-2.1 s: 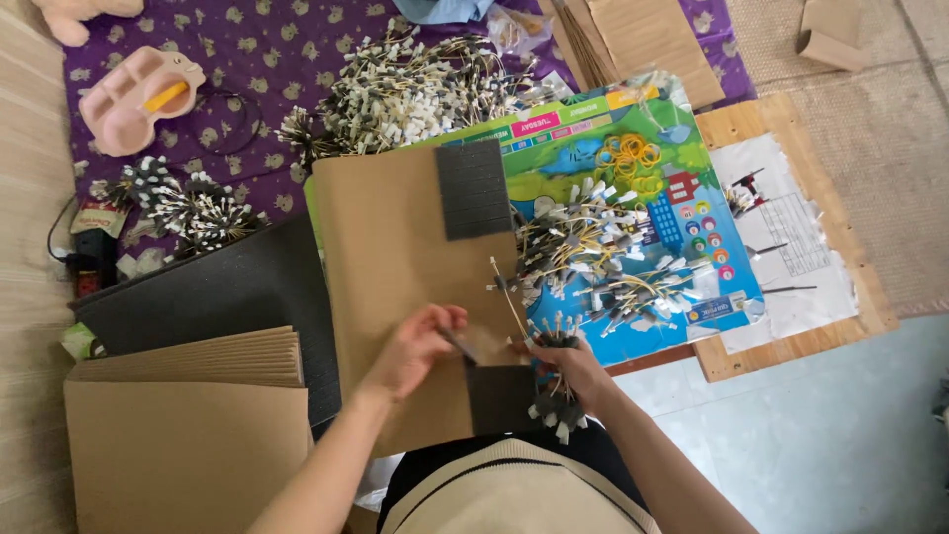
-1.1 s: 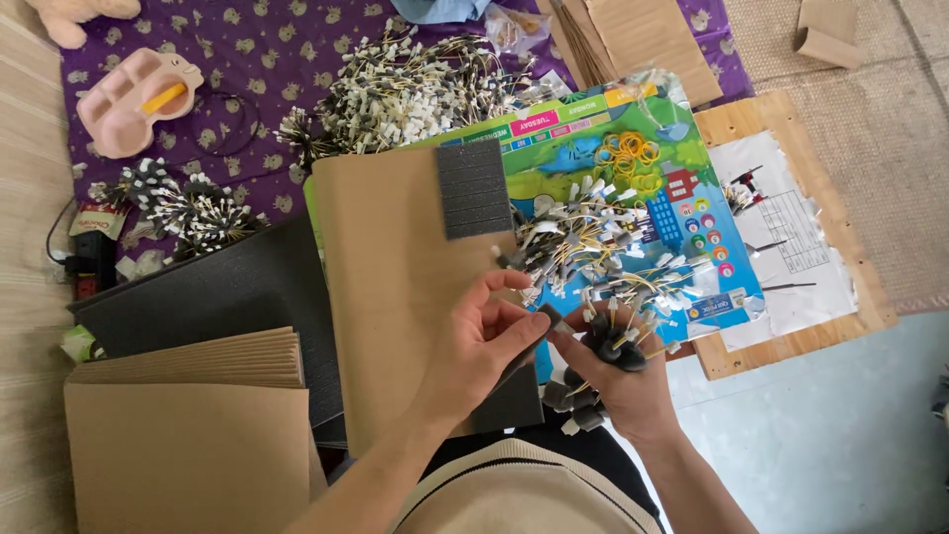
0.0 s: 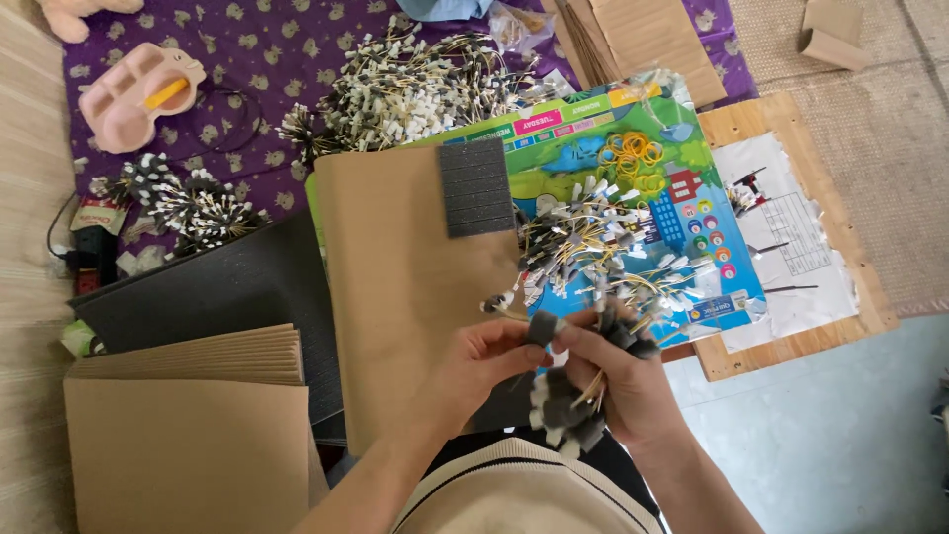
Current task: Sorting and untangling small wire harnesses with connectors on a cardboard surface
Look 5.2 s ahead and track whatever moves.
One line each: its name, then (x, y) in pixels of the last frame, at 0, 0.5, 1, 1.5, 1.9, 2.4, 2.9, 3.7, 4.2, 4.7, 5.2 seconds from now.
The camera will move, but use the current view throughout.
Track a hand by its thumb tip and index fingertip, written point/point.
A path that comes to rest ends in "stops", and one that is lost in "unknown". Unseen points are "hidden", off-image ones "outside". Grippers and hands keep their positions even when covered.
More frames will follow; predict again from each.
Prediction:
bundle of foam-wrapped wire harnesses: (590, 378) (607, 383) (607, 386) (626, 363) (627, 378) (630, 385) (626, 377) (607, 373) (612, 370) (568, 376) (531, 357)
yellow wire harness with white connectors: (516, 316) (506, 323) (533, 330) (529, 312) (518, 291) (505, 303) (504, 300) (577, 379) hidden hidden hidden
dark gray foam strip: (541, 331) (548, 325) (540, 335) (567, 339) (577, 325) (558, 332) (558, 335) hidden hidden hidden hidden
yellow wire harness with white connectors: hidden hidden hidden hidden hidden hidden hidden (465, 342) (502, 354) (517, 306) (460, 323)
left hand: (543, 355)/(550, 338) (551, 339)/(548, 295) (536, 302)/(543, 275) (569, 349)/(571, 339) (535, 351)/(564, 337) (543, 356)/(556, 283) (554, 362)/(546, 268) (568, 379)/(562, 386) (506, 355)/(504, 350) (503, 315)/(504, 311) (495, 387)/(486, 385)
right hand: (565, 332)/(571, 335) (564, 357)/(572, 351) (559, 375)/(570, 358) (588, 334)/(595, 331) (603, 341)/(604, 334) (582, 364)/(597, 353) (580, 357)/(598, 346) (587, 315)/(551, 305) (575, 334)/(571, 327) (526, 345)/(529, 351) (482, 344)/(495, 349)

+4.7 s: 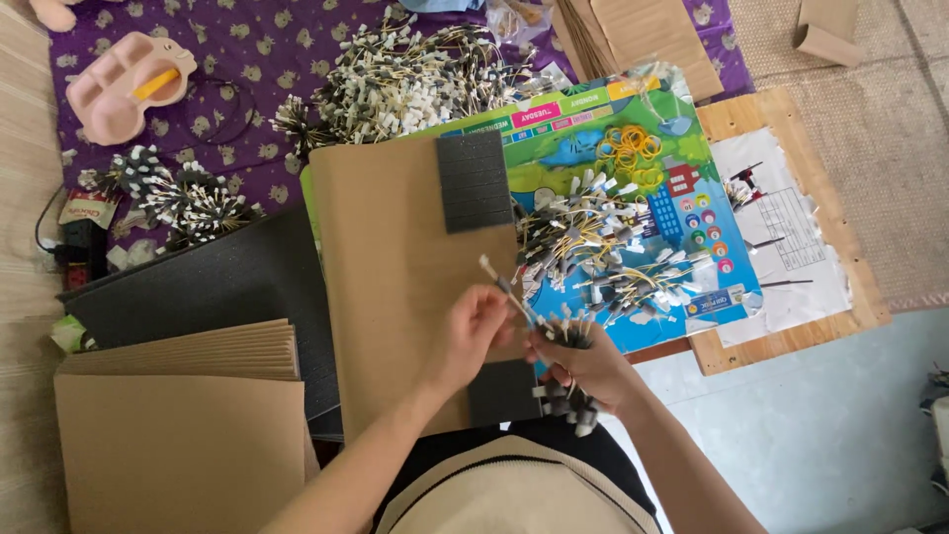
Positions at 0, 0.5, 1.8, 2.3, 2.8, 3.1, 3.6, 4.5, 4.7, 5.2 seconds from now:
bundle of foam-wrapped wire harnesses: (566, 371) (529, 352) (584, 323) (530, 367) (523, 363) (528, 358) (555, 341) (586, 403) (577, 415) (593, 405)
yellow wire harness with white connectors: (516, 301) (458, 318) (507, 251) (472, 260) (428, 302) (480, 299) (512, 287) (480, 311) (470, 315) (494, 310)
dark gray foam strip: hidden (494, 368) (462, 373) (476, 345) (423, 367) (436, 360) (472, 355) (493, 420) (495, 410) (524, 382)
left hand: (502, 310)/(503, 306) (493, 382)/(484, 380) (453, 379)/(438, 368) (464, 337)/(459, 304) (425, 340)/(445, 308) (446, 319)/(447, 259) (486, 319)/(492, 280) (509, 389)/(512, 332) (510, 395)/(515, 341) (535, 369)/(537, 317)
right hand: (525, 340)/(527, 347) (480, 339)/(493, 345) (549, 286)/(536, 273) (497, 315)/(491, 307) (506, 296)/(484, 283) (492, 318)/(497, 298) (527, 317)/(533, 300) (551, 366)/(555, 353) (545, 380)/(550, 363) (558, 369)/(561, 357)

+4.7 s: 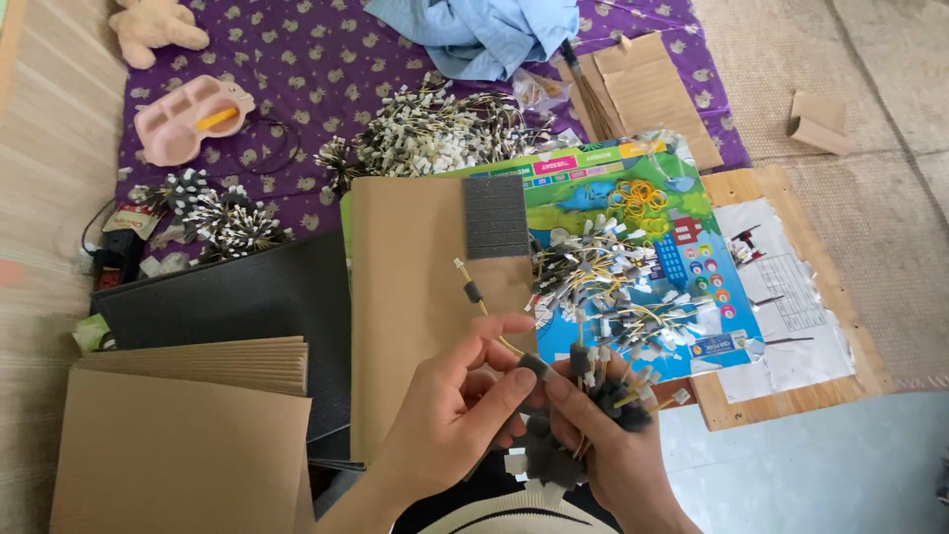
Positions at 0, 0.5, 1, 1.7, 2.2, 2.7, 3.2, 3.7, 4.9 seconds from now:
bundle of foam-wrapped wire harnesses: (584, 420) (600, 412) (628, 404) (640, 441) (640, 420) (645, 421) (643, 423) (639, 435) (699, 381)
yellow wire harness with white connectors: (491, 319) (515, 312) (543, 298) (507, 421) (580, 370) (556, 318) (538, 321) (521, 369) hidden
dark gray foam strip: (512, 393) (540, 375) (575, 354) (560, 383) (603, 356) (608, 353) (593, 356) (588, 372) hidden
left hand: (528, 374)/(535, 332) (551, 359)/(554, 318) (558, 363)/(524, 360) (543, 329)/(565, 335) (597, 363)/(594, 350) (580, 363)/(592, 364) (592, 383)/(595, 307) (588, 396)/(588, 349) (594, 267)/(589, 283)
right hand: (555, 383)/(561, 370) (569, 375)/(572, 366) (605, 362)/(610, 354) (590, 422)/(593, 416) (604, 373)/(618, 383) (633, 358)/(622, 391) (611, 386)/(620, 377) (616, 365)/(614, 398) (690, 330)/(679, 318)

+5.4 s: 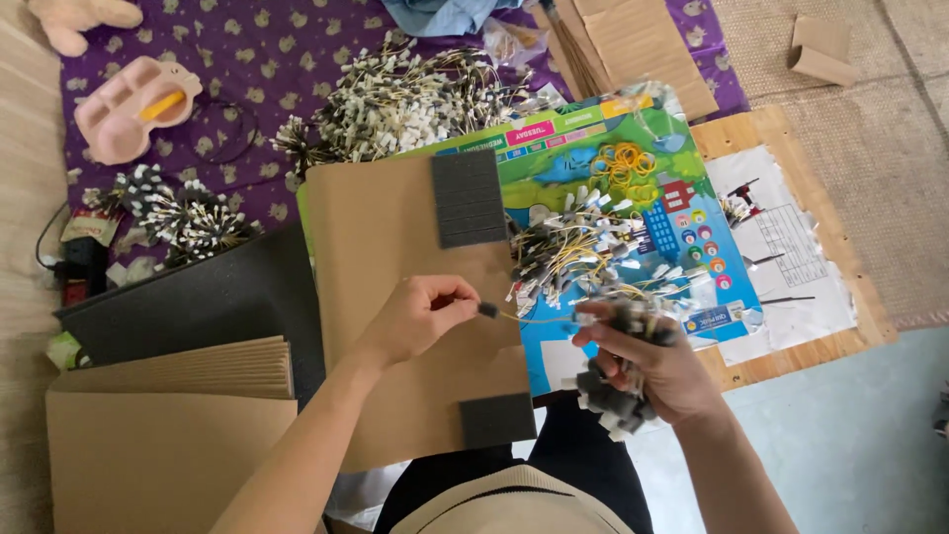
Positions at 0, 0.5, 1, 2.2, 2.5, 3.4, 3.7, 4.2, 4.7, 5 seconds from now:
bundle of foam-wrapped wire harnesses: (626, 365) (534, 387) (533, 366) (563, 371) (553, 373) (563, 395) (565, 402) (559, 404) (562, 400) (567, 420)
yellow wire harness with white connectors: (526, 317) (473, 377) (475, 359) (463, 294) (467, 284) (466, 307) (466, 317) (468, 306) (463, 295) (433, 362)
dark gray foam strip: hidden (487, 407) (474, 432) (480, 356) (408, 323) (475, 388) (473, 392) (470, 386) (489, 347) (504, 381)
left hand: (474, 304)/(479, 313) (462, 432)/(461, 388) (492, 453)/(486, 449) (477, 346)/(480, 346) (390, 322)/(399, 323) (500, 351)/(486, 379) (502, 353)/(488, 384) (500, 361)/(491, 340) (479, 368)/(498, 339) (466, 372)/(490, 339)
right hand: (592, 334)/(582, 306) (492, 349)/(484, 368) (489, 331)/(486, 351) (545, 300)/(538, 294) (552, 298)/(554, 298) (528, 353)/(528, 338) (524, 362)/(525, 345) (513, 370)/(533, 369) (530, 358)/(530, 349) (543, 392)/(540, 376)

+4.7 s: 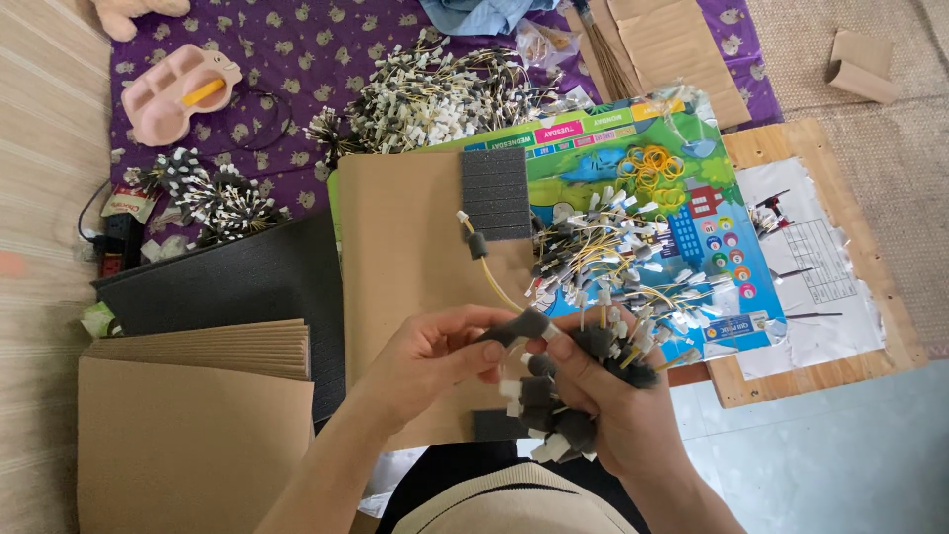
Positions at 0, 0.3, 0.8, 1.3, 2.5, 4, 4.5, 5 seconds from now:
bundle of foam-wrapped wire harnesses: (583, 386) (587, 405) (589, 415) (607, 392) (605, 408) (602, 397) (640, 372) (596, 317)
yellow wire harness with white connectors: (491, 277) (458, 340) (473, 399) (508, 312) (466, 324) (558, 380) hidden hidden
dark gray foam strip: (513, 331) (525, 366) (500, 371) (541, 351) (529, 358) (550, 409) hidden hidden
yellow wire harness with white connectors: hidden hidden hidden hidden hidden hidden (548, 289) (530, 303)
left hand: (503, 350)/(522, 324) (489, 354)/(513, 324) (485, 312)/(495, 288) (543, 416)/(554, 397) (513, 351)/(530, 305) (552, 391)/(553, 416) (540, 285)/(539, 288) (496, 321)/(494, 332)
right hand: (554, 343)/(554, 334) (565, 376)/(562, 361) (539, 417)/(554, 392) (569, 346)/(574, 344) (549, 390)/(569, 376) (578, 361)/(592, 346) (623, 314)/(614, 302) (564, 289)/(565, 264)

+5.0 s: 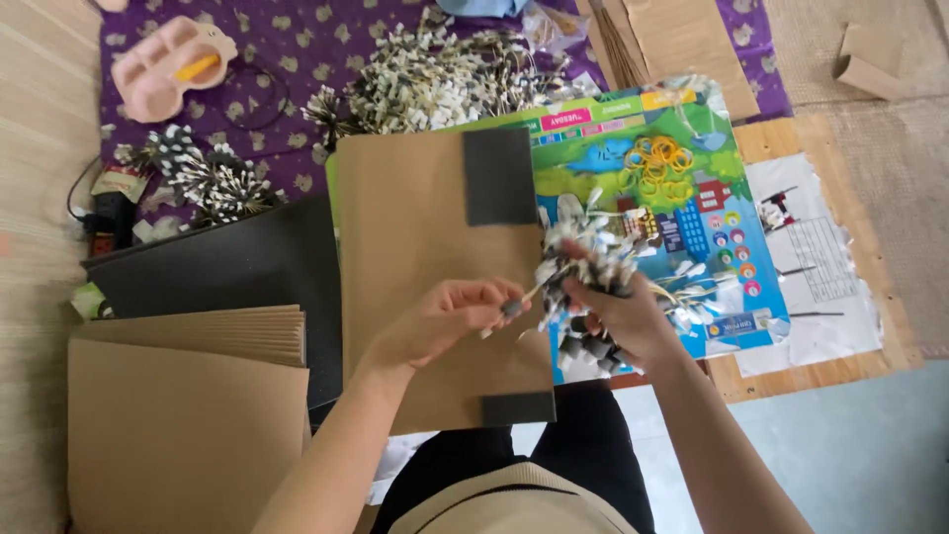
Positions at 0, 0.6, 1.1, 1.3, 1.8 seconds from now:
bundle of foam-wrapped wire harnesses: (598, 309) (603, 303) (514, 338) (511, 336) (533, 340)
yellow wire harness with white connectors: (531, 294) (552, 259) (453, 322) (450, 320) (459, 327)
dark gray foam strip: (517, 399) (517, 399) (517, 399) (486, 412) (400, 392)
left hand: (496, 311)/(494, 323) (483, 348)/(481, 340) (480, 424)/(480, 404) (485, 438)/(491, 434) (426, 409)/(431, 354)
right hand: (566, 279)/(568, 253) (571, 274)/(565, 262) (489, 347)/(492, 335) (481, 349)/(492, 333) (497, 348)/(507, 345)

